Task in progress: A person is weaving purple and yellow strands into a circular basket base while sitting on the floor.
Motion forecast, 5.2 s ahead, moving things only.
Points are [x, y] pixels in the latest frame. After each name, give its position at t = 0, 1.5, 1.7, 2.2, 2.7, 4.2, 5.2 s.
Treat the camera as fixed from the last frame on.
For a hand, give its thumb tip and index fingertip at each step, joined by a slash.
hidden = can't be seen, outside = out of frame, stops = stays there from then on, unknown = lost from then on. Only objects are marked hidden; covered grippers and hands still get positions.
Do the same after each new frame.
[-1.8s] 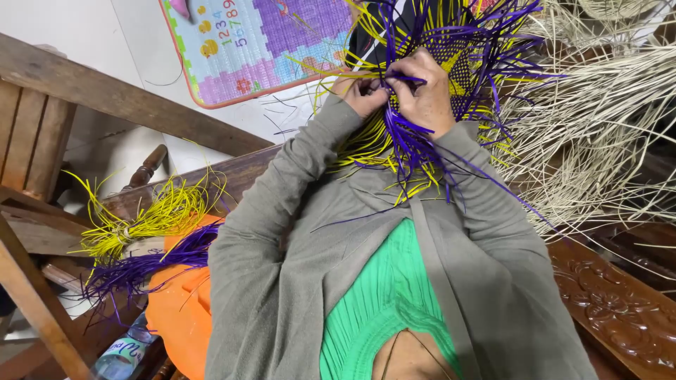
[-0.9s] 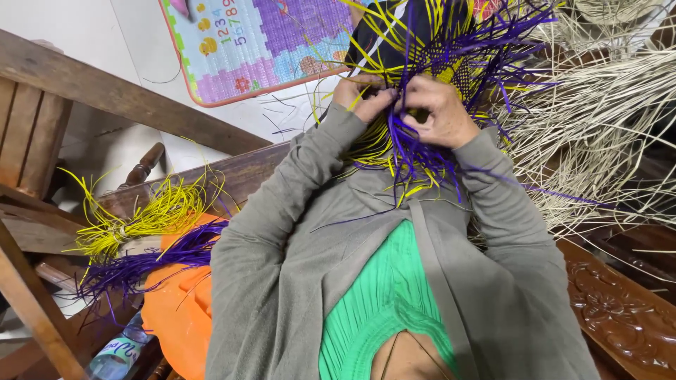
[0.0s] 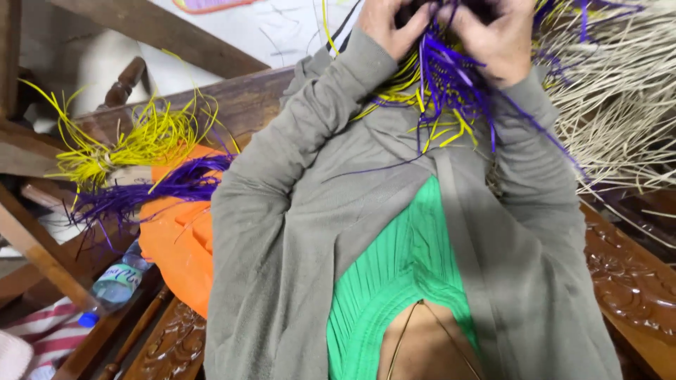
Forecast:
purple and yellow woven basket base: [465, 16] outside outside outside outside outside outside
left hand: [427, 12]/[415, 5] [400, 21]/[401, 23] [400, 21]/[405, 20] [401, 19]/[402, 26] [402, 19]/[406, 22] [409, 20]/[406, 20] [416, 21]/[420, 13]

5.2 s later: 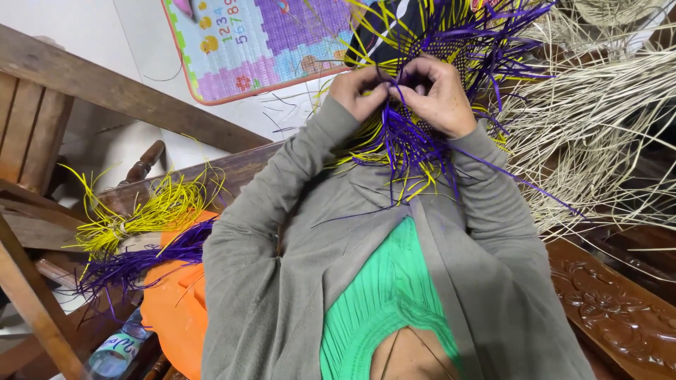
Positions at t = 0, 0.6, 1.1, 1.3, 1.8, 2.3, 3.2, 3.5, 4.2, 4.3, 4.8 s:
purple and yellow woven basket base: [436, 69] [428, 80] [430, 56] [434, 60] [434, 68] stops
left hand: [384, 89]/[387, 83] [381, 85]/[379, 84] [383, 80]/[380, 76] [384, 82]/[381, 77] [386, 81]/[388, 75] [361, 83]/[360, 80] [369, 79]/[371, 82] [371, 84]/[372, 88] [373, 77]/[363, 71] [370, 79]/[368, 80] [379, 86]/[374, 94]
right hand: [399, 90]/[402, 84] [400, 143]/[396, 137] [399, 85]/[393, 67] [400, 82]/[397, 66] [395, 96]/[396, 91] [409, 81]/[408, 69] [395, 90]/[395, 77] [387, 82]/[391, 74] [391, 77]/[391, 71] stops

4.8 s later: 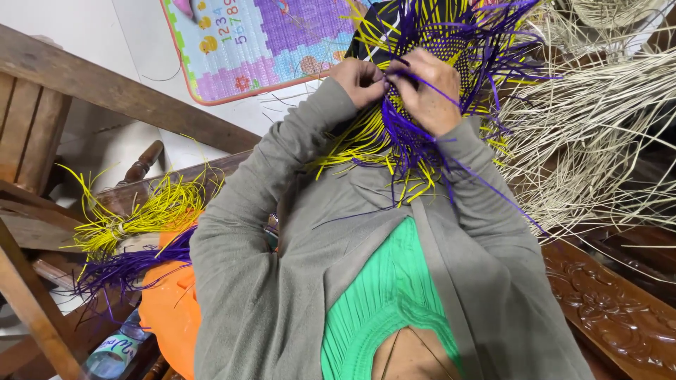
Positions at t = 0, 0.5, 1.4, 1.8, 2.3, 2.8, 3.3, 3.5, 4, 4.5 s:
purple and yellow woven basket base: [433, 70] [432, 68] [431, 66] [428, 72] [508, 49] [412, 79] [423, 76] [428, 72] [432, 75] [428, 84]
left hand: [381, 87]/[375, 94] [381, 78]/[383, 75] [383, 80]/[382, 76] [389, 86]/[378, 93] [416, 95]/[411, 96] [373, 104]/[364, 102] [382, 102]/[371, 98] [380, 104]/[370, 100] [383, 107]/[382, 107] [379, 97]/[372, 95]
right hand: [393, 78]/[393, 76] [397, 75]/[399, 69] [400, 81]/[399, 73] [388, 106]/[398, 90] [440, 153]/[431, 127] [389, 135]/[385, 121] [388, 118]/[388, 104] [390, 102]/[387, 92] [393, 100]/[390, 90] [370, 134]/[363, 131]

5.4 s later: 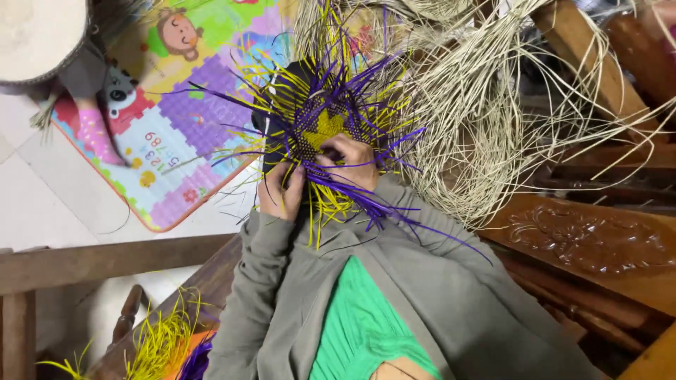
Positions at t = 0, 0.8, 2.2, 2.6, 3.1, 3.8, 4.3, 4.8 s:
purple and yellow woven basket base: [328, 130] [322, 124] [310, 122] [309, 122] [306, 123] [310, 132] stops
left hand: [301, 171]/[301, 173] [297, 170]/[299, 170] [289, 164]/[292, 160] [294, 163]/[294, 164] [288, 166]/[289, 157] [289, 150]/[291, 162] [282, 152]/[280, 168] [287, 154]/[287, 162]
right hand: [319, 156]/[322, 149] [296, 160]/[292, 158] [294, 162]/[287, 156] [288, 155]/[283, 155] [292, 153]/[284, 143] [331, 181]/[320, 173] [309, 168]/[300, 161] [307, 168]/[296, 160]

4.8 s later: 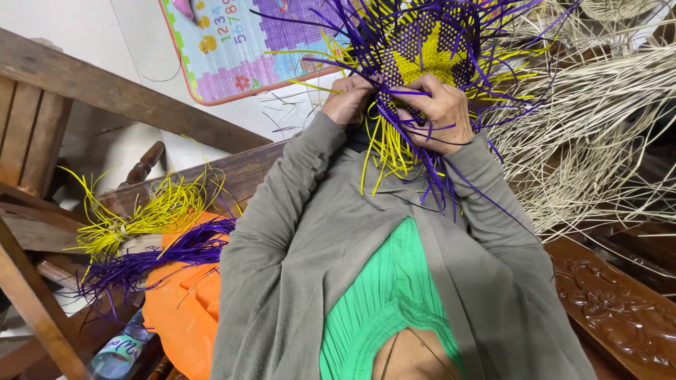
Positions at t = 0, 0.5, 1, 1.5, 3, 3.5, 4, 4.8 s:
left hand: [380, 84]/[375, 93] [386, 94]/[379, 91] [395, 95]/[391, 85] [399, 97]/[402, 89] [376, 94]/[372, 97] [375, 94]/[380, 95] [377, 96]/[381, 88] [384, 93]/[376, 96]
right hand: [400, 108]/[394, 94] [400, 88]/[397, 79] [401, 96]/[401, 80] [405, 97]/[402, 81] [406, 101]/[404, 79] [398, 89]/[392, 86] [391, 84]/[392, 71] [387, 83]/[391, 75]

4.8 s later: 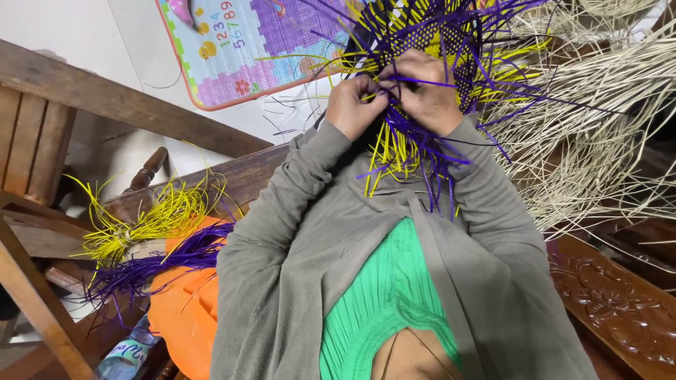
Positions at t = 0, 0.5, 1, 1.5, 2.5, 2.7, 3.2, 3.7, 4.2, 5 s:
purple and yellow woven basket base: [429, 58] [430, 57] [431, 57] [432, 58] [434, 58] [433, 60] [421, 83] [410, 71] [434, 47] [445, 8]
left hand: [381, 97]/[373, 99] [377, 92]/[379, 90] [377, 93]/[382, 89] [383, 90]/[379, 93] [385, 89]/[380, 87] [387, 89]/[378, 85] [380, 57]/[361, 87] [376, 114]/[371, 91] [242, 145]/[247, 158] [382, 131]/[390, 128]
right hand: [383, 86]/[386, 78] [392, 91]/[392, 83] [402, 95]/[394, 90] [392, 80]/[390, 75] [402, 90]/[402, 82] [388, 122]/[396, 102] [384, 149]/[396, 150] [398, 135]/[413, 130] [400, 90]/[414, 85] [412, 46]/[423, 11]

